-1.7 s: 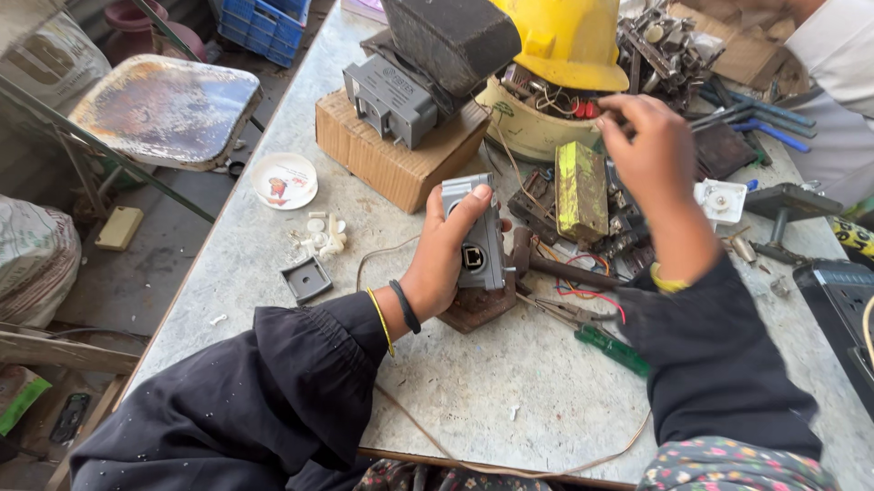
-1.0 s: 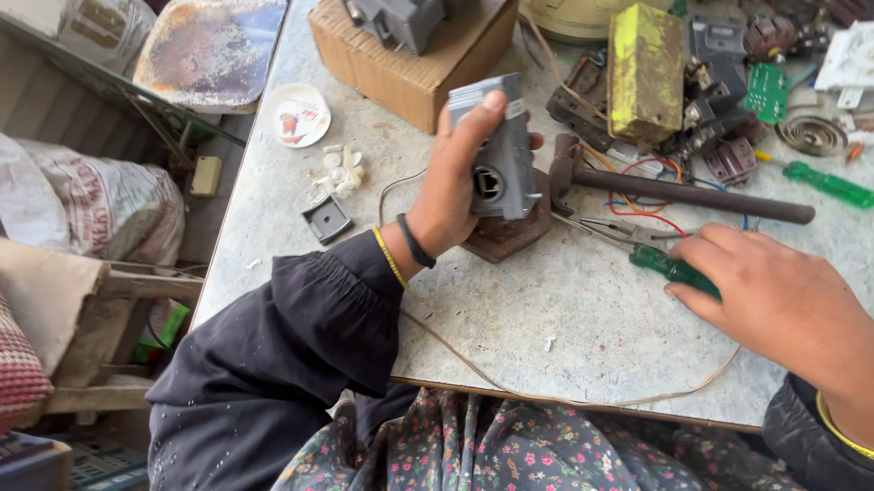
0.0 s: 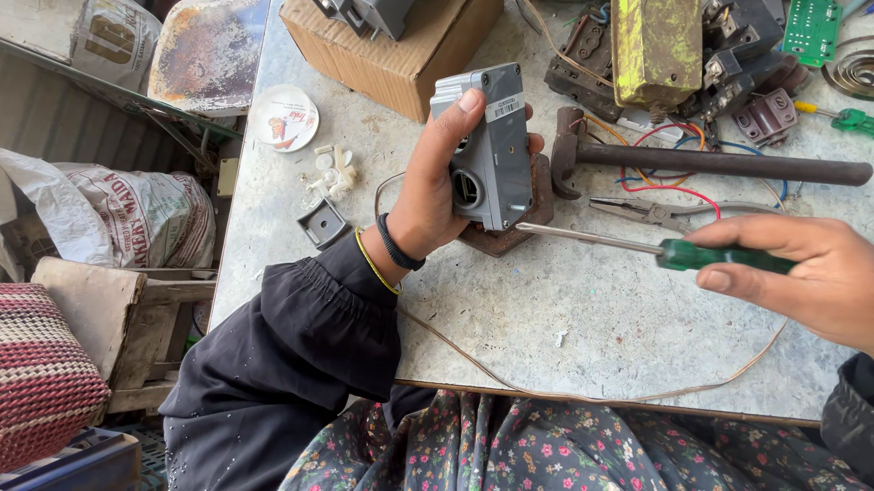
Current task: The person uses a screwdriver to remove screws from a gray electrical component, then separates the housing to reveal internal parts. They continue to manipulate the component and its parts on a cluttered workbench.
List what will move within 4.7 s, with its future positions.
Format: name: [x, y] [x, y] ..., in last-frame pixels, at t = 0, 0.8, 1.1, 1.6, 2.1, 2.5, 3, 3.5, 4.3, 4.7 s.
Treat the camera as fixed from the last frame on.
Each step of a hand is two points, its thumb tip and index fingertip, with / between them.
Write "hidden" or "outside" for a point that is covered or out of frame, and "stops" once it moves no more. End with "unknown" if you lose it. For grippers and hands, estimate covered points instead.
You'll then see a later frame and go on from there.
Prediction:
gray electrical component with two ports: [488, 147] [489, 160] [497, 164] [499, 164] [498, 163] [502, 163] [504, 138] [554, 154] [553, 175] [549, 170]
long green-handled screwdriver: [658, 251] [641, 260] [643, 249] [639, 260] [639, 261] [639, 265] [655, 251] [662, 248] [666, 259] [666, 259]
left hand: [468, 98]/[516, 101] [497, 125]/[499, 85] [508, 134]/[506, 92] [517, 138]/[506, 93] [520, 137]/[506, 94] [523, 140]/[506, 95] [544, 148]/[499, 73] [574, 204]/[552, 103] [583, 211]/[543, 127] [580, 205]/[531, 124]
right hand: [706, 283]/[693, 252] [686, 286]/[666, 260] [681, 273]/[668, 231] [661, 288]/[656, 242] [647, 295]/[644, 258] [648, 294]/[643, 242] [675, 275]/[667, 241] [674, 279]/[673, 244] [593, 267]/[603, 248] [594, 269]/[599, 255]

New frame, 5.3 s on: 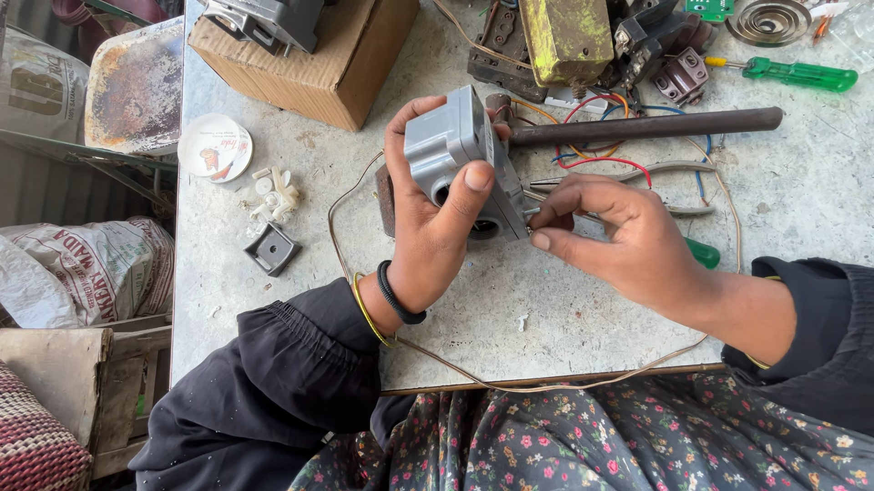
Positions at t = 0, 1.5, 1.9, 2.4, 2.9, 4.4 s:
gray electrical component with two ports: [463, 161] [504, 236] [507, 238] [422, 173] [402, 135] [400, 140]
long green-handled screwdriver: [621, 229] [621, 229] [621, 229] [605, 227] [612, 248] [596, 203]
left hand: [486, 172]/[441, 110] [495, 180]/[529, 181] [499, 187]/[528, 181] [360, 128]/[436, 128] [403, 130]/[400, 79] [440, 152]/[387, 78]
right hand: [542, 244]/[540, 228] [539, 315]/[542, 304] [540, 321]/[544, 307] [613, 243]/[631, 204] [658, 266]/[655, 240] [618, 233]/[608, 188]

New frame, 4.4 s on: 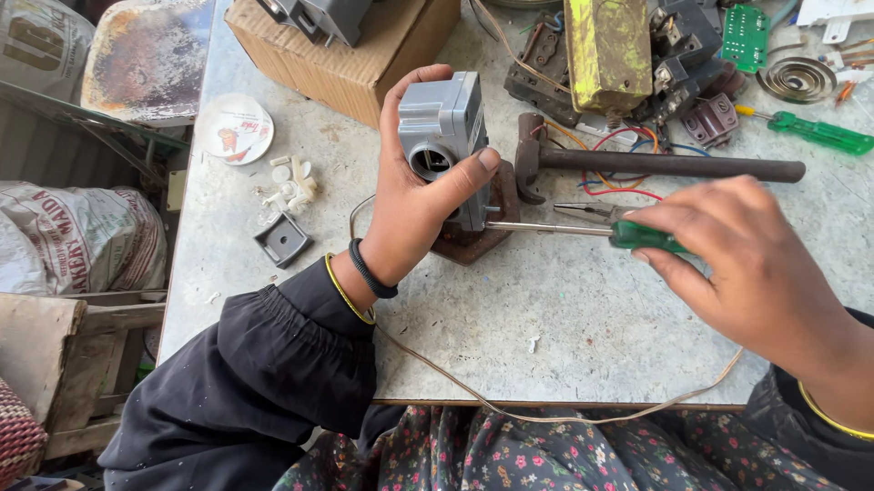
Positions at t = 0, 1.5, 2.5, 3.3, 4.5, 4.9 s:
gray electrical component with two ports: [448, 145] [453, 133] [455, 135] [458, 138] [518, 185] [480, 120]
long green-handled screwdriver: [610, 232] [608, 240] [607, 241] [609, 247] [634, 233] [624, 244]
left hand: [490, 162]/[442, 81] [502, 153]/[452, 63] [504, 157]/[454, 67] [511, 159]/[457, 78] [513, 220]/[535, 136] [515, 185]/[482, 72]
right hand: [644, 263]/[640, 217] [625, 269]/[627, 231] [626, 266]/[609, 229] [621, 273]/[617, 221] [646, 261]/[653, 223] [635, 275]/[640, 231]

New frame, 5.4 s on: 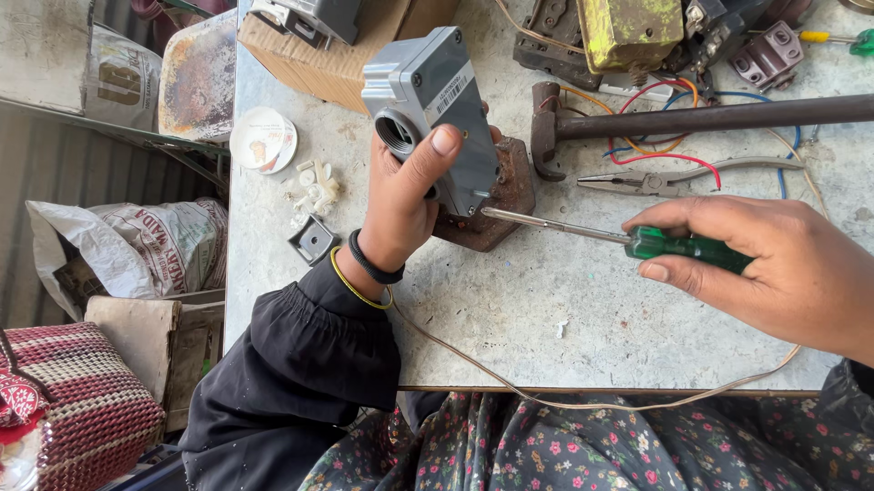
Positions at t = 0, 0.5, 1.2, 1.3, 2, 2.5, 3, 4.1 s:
gray electrical component with two ports: [437, 117] [440, 122] [455, 130] [456, 130] [462, 129] [460, 130] [459, 130] [419, 98]
left hand: [446, 141]/[460, 97] [464, 150]/[453, 74] [488, 178]/[451, 73] [492, 175]/[450, 76] [507, 172]/[461, 76] [508, 176]/[454, 75] [506, 175]/[454, 78] [418, 110]/[418, 76]
right hand: [645, 275]/[640, 232] [639, 274]/[634, 235] [633, 275]/[613, 245] [640, 278]/[630, 232] [633, 280]/[635, 232] [629, 274]/[636, 223] [631, 276]/[642, 229] [652, 256]/[651, 213]

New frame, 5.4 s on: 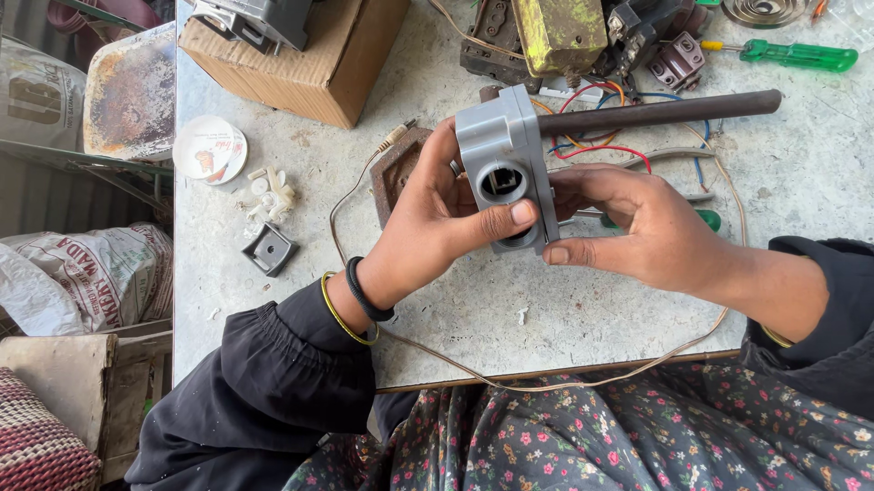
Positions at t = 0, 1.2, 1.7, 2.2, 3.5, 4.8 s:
gray electrical component with two ports: [507, 169] [491, 157] [439, 119] [420, 127] [431, 138] [416, 130]
long green-handled screwdriver: [609, 217] [609, 217] [619, 209] [602, 239] [597, 214] [588, 215]
left hand: [519, 216]/[494, 114] [500, 164]/[480, 111] [422, 115]/[438, 91] [418, 139]/[438, 109] [453, 171]/[429, 89] [454, 170]/[390, 73]
right hand: [555, 262]/[532, 191] [567, 224]/[573, 215] [610, 216]/[619, 183] [639, 259]/[619, 227] [631, 238]/[613, 195] [621, 241]/[611, 197]

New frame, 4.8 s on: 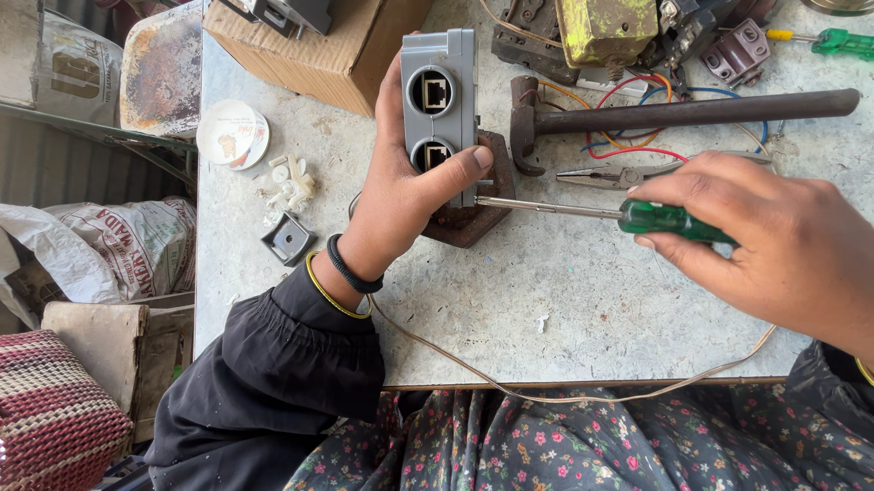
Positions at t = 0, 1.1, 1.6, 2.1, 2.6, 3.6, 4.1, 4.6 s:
gray electrical component with two ports: [440, 117] [446, 123] [446, 124] [442, 122] [436, 117] [436, 138] [492, 212] [472, 212]
long green-handled screwdriver: [620, 214] [617, 221] [619, 220] [617, 221] [633, 192] [623, 210] [668, 147] [655, 162]
left hand: [479, 162]/[414, 54] [484, 166]/[414, 48] [482, 169]/[414, 47] [478, 166]/[411, 44] [443, 142]/[420, 55] [463, 164]/[415, 68] [501, 220]/[551, 156] [510, 215]/[461, 181]
right hand: [655, 243]/[646, 195] [645, 252]/[634, 206] [656, 245]/[636, 202] [644, 251]/[636, 204] [652, 232]/[649, 181] [653, 252]/[627, 209] [689, 187]/[666, 144] [673, 206]/[655, 159]

